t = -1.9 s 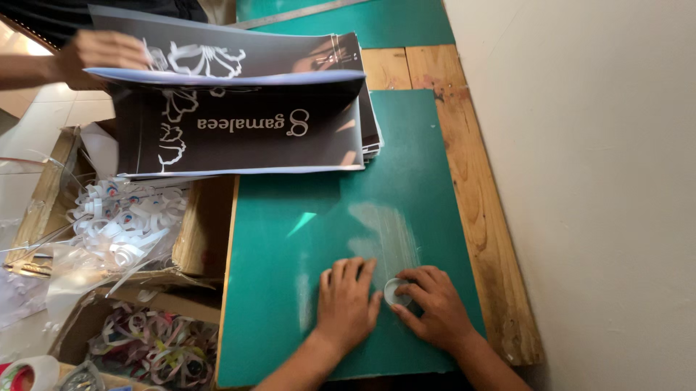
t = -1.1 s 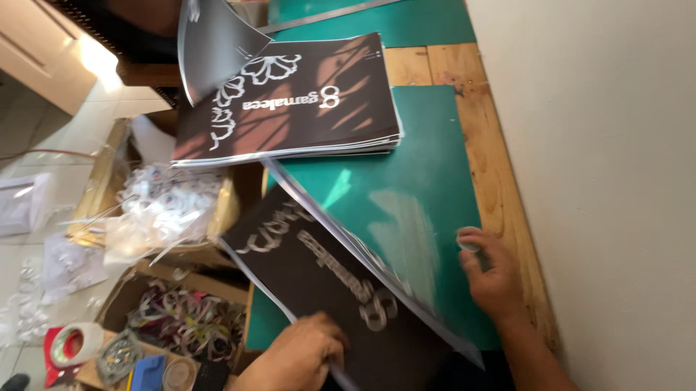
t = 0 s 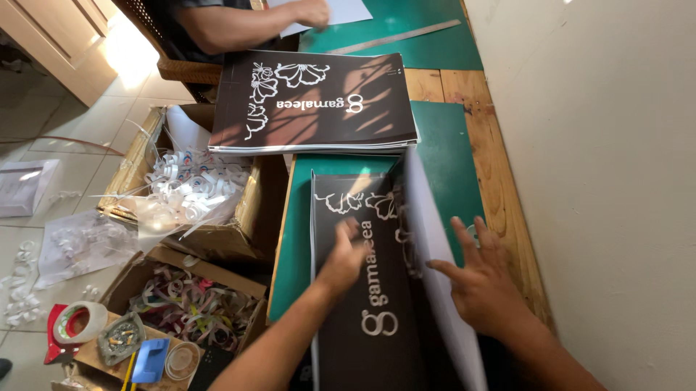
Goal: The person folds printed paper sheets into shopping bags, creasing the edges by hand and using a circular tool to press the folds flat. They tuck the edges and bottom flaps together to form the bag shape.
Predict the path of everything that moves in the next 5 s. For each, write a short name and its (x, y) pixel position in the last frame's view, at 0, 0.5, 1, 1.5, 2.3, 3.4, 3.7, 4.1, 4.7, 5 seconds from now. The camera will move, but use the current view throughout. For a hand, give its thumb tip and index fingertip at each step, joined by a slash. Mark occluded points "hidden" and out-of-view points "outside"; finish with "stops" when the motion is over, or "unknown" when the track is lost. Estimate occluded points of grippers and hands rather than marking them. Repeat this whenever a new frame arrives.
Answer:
dark brown printed paper bag: (381, 277) (387, 295) (385, 291) (401, 270) (398, 278) (386, 308) (390, 301) (389, 301) (389, 298) (393, 291)
left hand: (368, 244)/(358, 222) (384, 252)/(373, 214) (374, 224)/(380, 207) (396, 241)/(397, 207) (394, 241)/(398, 211) (399, 233)/(403, 200) (396, 240)/(395, 204) (394, 242)/(393, 206) (399, 242)/(391, 202) (381, 264)/(373, 224)
right hand: (454, 281)/(434, 257) (411, 250)/(408, 244) (377, 249)/(394, 225) (424, 275)/(411, 258) (428, 243)/(410, 227) (408, 249)/(401, 217) (410, 255)/(410, 224) (424, 270)/(426, 242) (400, 242)/(396, 211) (402, 241)/(398, 211)

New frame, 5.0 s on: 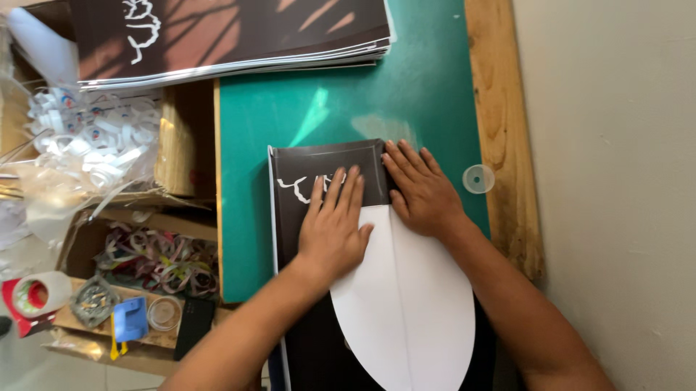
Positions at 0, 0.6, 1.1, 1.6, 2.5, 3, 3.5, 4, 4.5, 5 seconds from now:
dark brown printed paper bag: (383, 274) (385, 276) (392, 296) (418, 288) (386, 282) (389, 277) (388, 278) (391, 275) (389, 278) (386, 274)
left hand: (370, 226)/(356, 178) (349, 251)/(333, 205) (354, 248)/(329, 200) (247, 333)/(253, 297) outside (339, 205)/(353, 150) (358, 213)/(350, 159) (360, 210)/(352, 160) (359, 192)/(354, 154) (361, 209)/(352, 140)
right hand: (394, 192)/(387, 154) (429, 222)/(432, 191) (463, 274)/(476, 274) (472, 213)/(437, 197) (334, 206)/(344, 195) (355, 232)/(352, 205) (393, 199)/(367, 183) (395, 195)/(369, 182) (375, 211)/(363, 162) (378, 205)/(363, 160)

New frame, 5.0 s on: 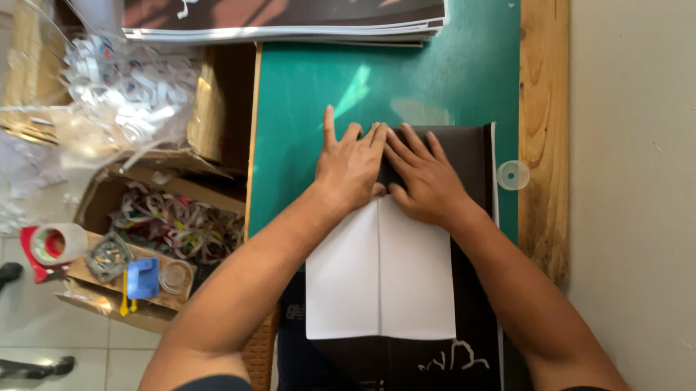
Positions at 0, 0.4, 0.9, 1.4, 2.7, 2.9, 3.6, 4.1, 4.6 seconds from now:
dark brown printed paper bag: (400, 261) (402, 257) (392, 270) (393, 284) (373, 210) (375, 205) (372, 219) (374, 223) (365, 212)
round translucent plastic creasing tool: (512, 175) (512, 175) (512, 175) (512, 175) (292, 71) (316, 87) (519, 184) (533, 177) (535, 179)
left hand: (381, 193)/(381, 123) (338, 231)/(323, 186) (316, 237)/(301, 198) (374, 224)/(365, 170) (347, 218)/(289, 185) (347, 218)/(290, 183) (343, 225)/(286, 189) (344, 226)/(282, 190) (339, 223)/(271, 190)
right hand: (399, 192)/(390, 145) (396, 184)/(382, 140) (442, 238)/(435, 197) (483, 232)/(476, 201) (279, 105)/(283, 67) (308, 117)/(306, 83) (517, 197)/(519, 181) (523, 185)/(525, 175) (419, 314)/(409, 272)

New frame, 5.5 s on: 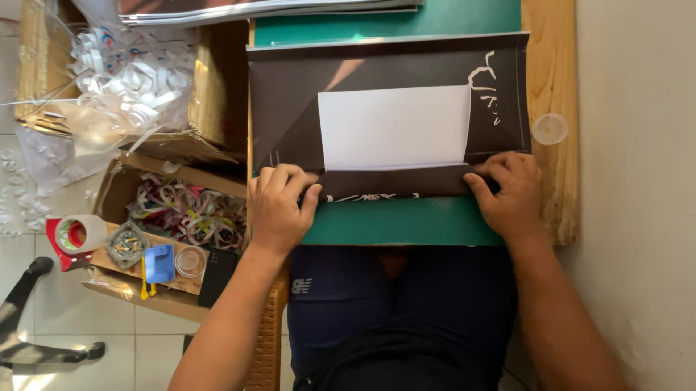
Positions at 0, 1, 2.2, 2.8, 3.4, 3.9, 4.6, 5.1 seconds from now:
dark brown printed paper bag: (391, 119) (387, 119) (387, 111) (378, 123) (363, 184) (396, 227) (392, 221) (390, 214)
left hand: (319, 187)/(312, 180) (400, 217)/(370, 164) (389, 187)/(312, 146) (299, 197)/(243, 148) (393, 292)/(377, 283) (292, 215)/(308, 190) (326, 205)/(319, 187) (388, 237)/(362, 184)
right hand: (467, 177)/(477, 170) (399, 211)/(417, 166) (413, 188)/(473, 146) (489, 185)/(512, 147) (403, 301)/(415, 270) (491, 205)/(478, 189) (468, 187)/(469, 169) (406, 220)/(419, 179)

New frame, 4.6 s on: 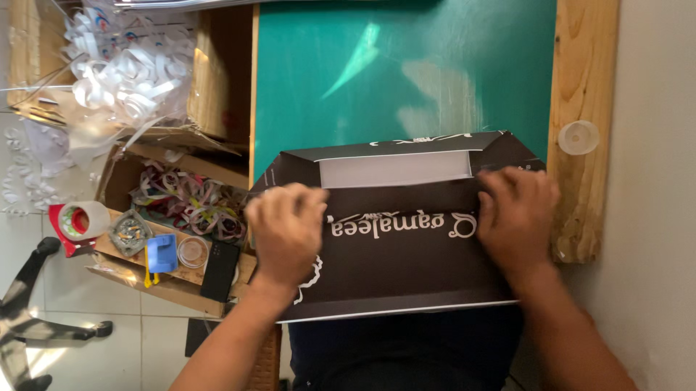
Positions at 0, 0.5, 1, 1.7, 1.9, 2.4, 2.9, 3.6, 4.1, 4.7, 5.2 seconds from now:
dark brown printed paper bag: (398, 228) (397, 218) (396, 215) (399, 216) (400, 222) (402, 222) (401, 222) (414, 230) (450, 172) (445, 150) (447, 151)
round translucent plastic creasing tool: (577, 138) (577, 138) (577, 138) (577, 138) (577, 138) (577, 138) (577, 138) (584, 134) (431, 200) (427, 193) (442, 245)
left hand: (329, 208)/(322, 190) (393, 243)/(368, 185) (392, 233)/(368, 179) (333, 201)/(241, 166) (319, 211)/(243, 167) (314, 213)/(268, 169) (303, 211)/(271, 168) (375, 197)/(394, 141) (411, 193)/(378, 174) (411, 174)/(407, 107) (409, 166)/(407, 104)
right hand: (483, 194)/(486, 175) (413, 225)/(431, 181) (414, 224)/(431, 180) (487, 185)/(547, 148) (512, 192)/(549, 154) (518, 192)/(547, 156) (521, 194)/(548, 159) (564, 150)/(578, 139) (423, 214)/(424, 195) (428, 209)/(419, 195) (439, 261)/(430, 242)

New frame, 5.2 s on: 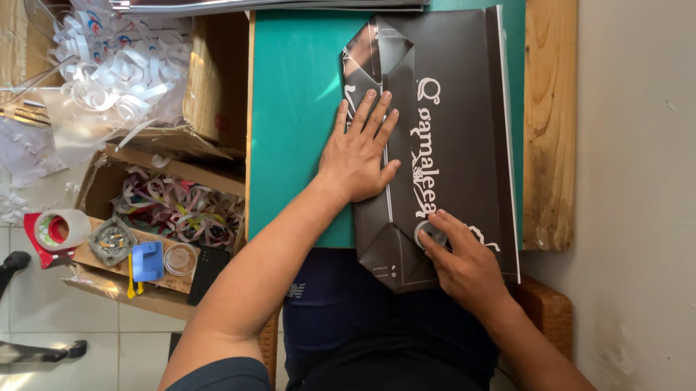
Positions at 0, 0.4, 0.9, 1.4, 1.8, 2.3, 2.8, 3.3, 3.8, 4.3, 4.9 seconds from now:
dark brown printed paper bag: (431, 150) (431, 148) (431, 145) (432, 149) (436, 152) (437, 157) (434, 154) (433, 150) (440, 166) (443, 164) (448, 167)
round translucent plastic creasing tool: (431, 235) (422, 142) (418, 45) (429, 184) (429, 258) (416, 246) (361, 130) (359, 54) (360, 71) (366, 208) (380, 284)
left hand: (398, 164)/(394, 108) (400, 165)/(396, 107) (400, 164)/(396, 109) (401, 165)/(397, 108) (406, 160)/(402, 103) (380, 223)/(361, 184) (404, 278)/(366, 234) (394, 274)/(363, 239) (373, 248)/(376, 259) (372, 249)/(384, 248) (367, 247)/(382, 249)
right hand: (429, 250)/(420, 233) (419, 155)/(411, 140) (414, 57)/(406, 44) (424, 201)/(418, 184) (425, 273)/(417, 255) (419, 267)/(407, 247) (370, 145)/(351, 129) (368, 72)/(353, 66) (372, 90)/(356, 79) (377, 226)/(360, 203) (394, 303)/(368, 286)

